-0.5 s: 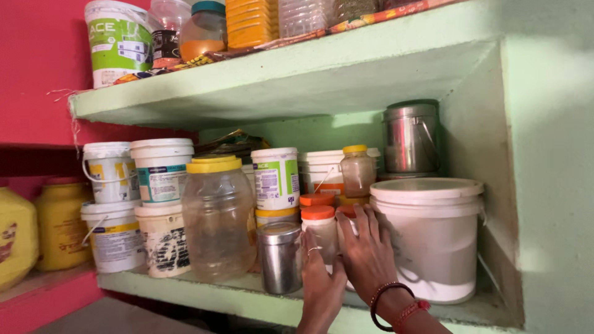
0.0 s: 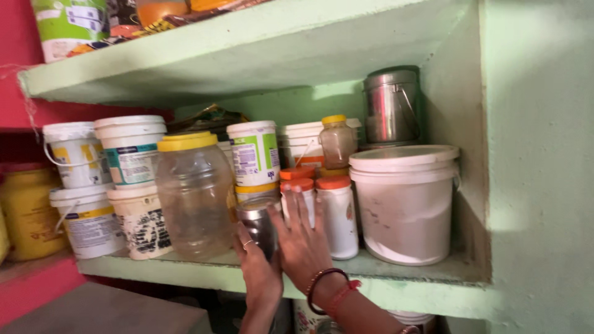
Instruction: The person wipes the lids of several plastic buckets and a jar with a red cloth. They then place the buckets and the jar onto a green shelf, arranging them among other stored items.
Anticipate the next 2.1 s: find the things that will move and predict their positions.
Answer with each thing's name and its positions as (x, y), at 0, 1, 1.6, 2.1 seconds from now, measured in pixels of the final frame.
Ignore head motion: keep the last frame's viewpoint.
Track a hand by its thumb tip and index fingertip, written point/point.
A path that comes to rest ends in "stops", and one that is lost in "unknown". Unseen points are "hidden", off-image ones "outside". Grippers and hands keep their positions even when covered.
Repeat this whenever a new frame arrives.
left hand: (276, 247)/(239, 220) (311, 291)/(279, 264) outside/(453, 317) outside
right hand: (282, 241)/(274, 204) (330, 297)/(327, 247) outside outside

